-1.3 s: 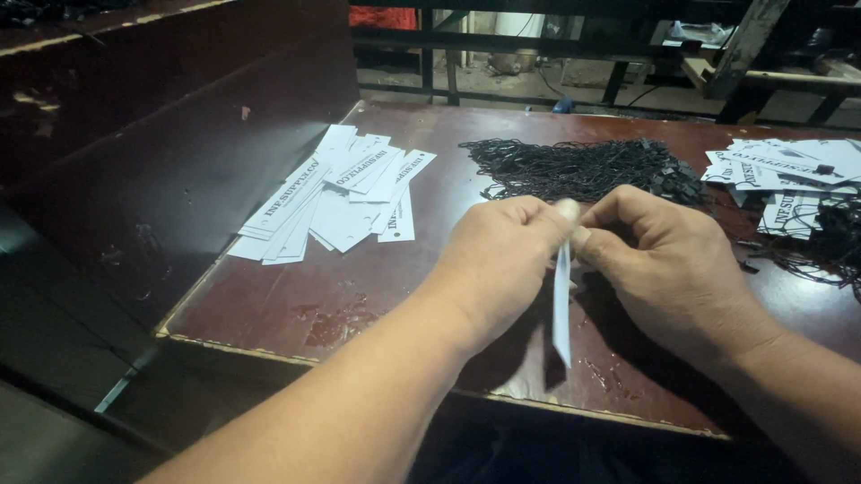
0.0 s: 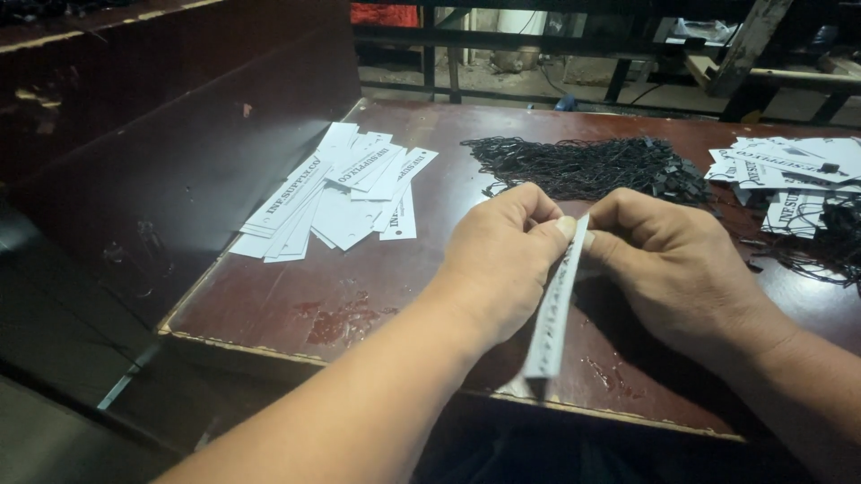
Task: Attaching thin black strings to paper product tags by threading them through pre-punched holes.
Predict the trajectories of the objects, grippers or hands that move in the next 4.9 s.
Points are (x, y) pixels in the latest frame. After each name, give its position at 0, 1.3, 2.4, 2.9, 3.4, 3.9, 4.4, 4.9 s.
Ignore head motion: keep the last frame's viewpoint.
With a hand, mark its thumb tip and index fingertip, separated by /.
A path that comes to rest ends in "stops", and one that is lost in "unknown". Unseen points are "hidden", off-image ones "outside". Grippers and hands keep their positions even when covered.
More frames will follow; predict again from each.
white printed paper tag: (557, 298) (602, 271) (693, 144) (732, 142) (771, 110) hidden hidden hidden
left hand: (570, 224)/(561, 246) (538, 210)/(544, 231) (471, 163)/(494, 148) (435, 178)/(429, 166) (507, 207)/(499, 223) (509, 235)/(507, 230) (505, 229)/(494, 228) (523, 227)/(513, 214)
right hand: (576, 233)/(579, 254) (550, 282)/(538, 207) (619, 188)/(602, 212) (651, 172)/(625, 208) (706, 184)/(700, 188) outside (601, 222)/(598, 204) (538, 217)/(528, 197)

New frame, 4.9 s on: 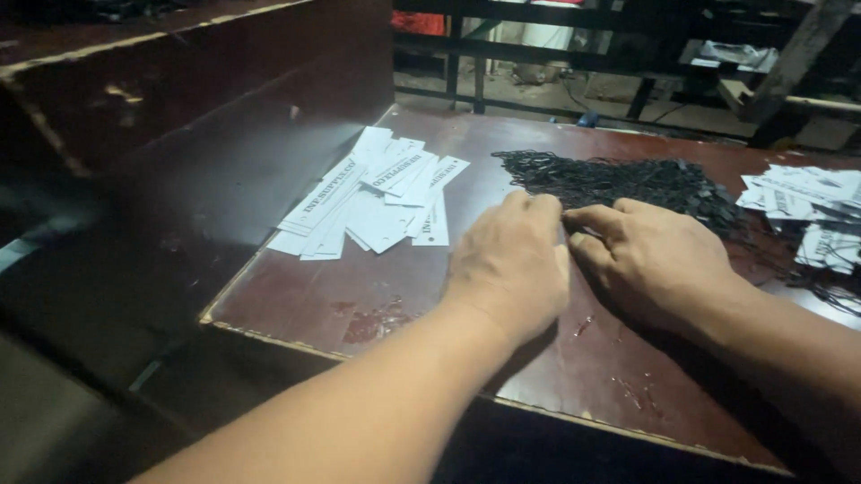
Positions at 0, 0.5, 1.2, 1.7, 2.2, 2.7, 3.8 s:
thin black string: hidden hidden (682, 247) (682, 247) (686, 250) (723, 242) (760, 271)
left hand: (561, 243)/(551, 230) (494, 233)/(517, 235) (628, 273)/(598, 228) (627, 273)/(594, 253) (621, 258)/(576, 223) (639, 272)/(635, 220) (689, 259)/(703, 261)
right hand: (575, 235)/(563, 214) (652, 213)/(646, 195) (708, 250)/(707, 231) (707, 249)/(713, 241) (713, 248)/(722, 262) (759, 234)/(747, 231) (798, 247)/(777, 225)

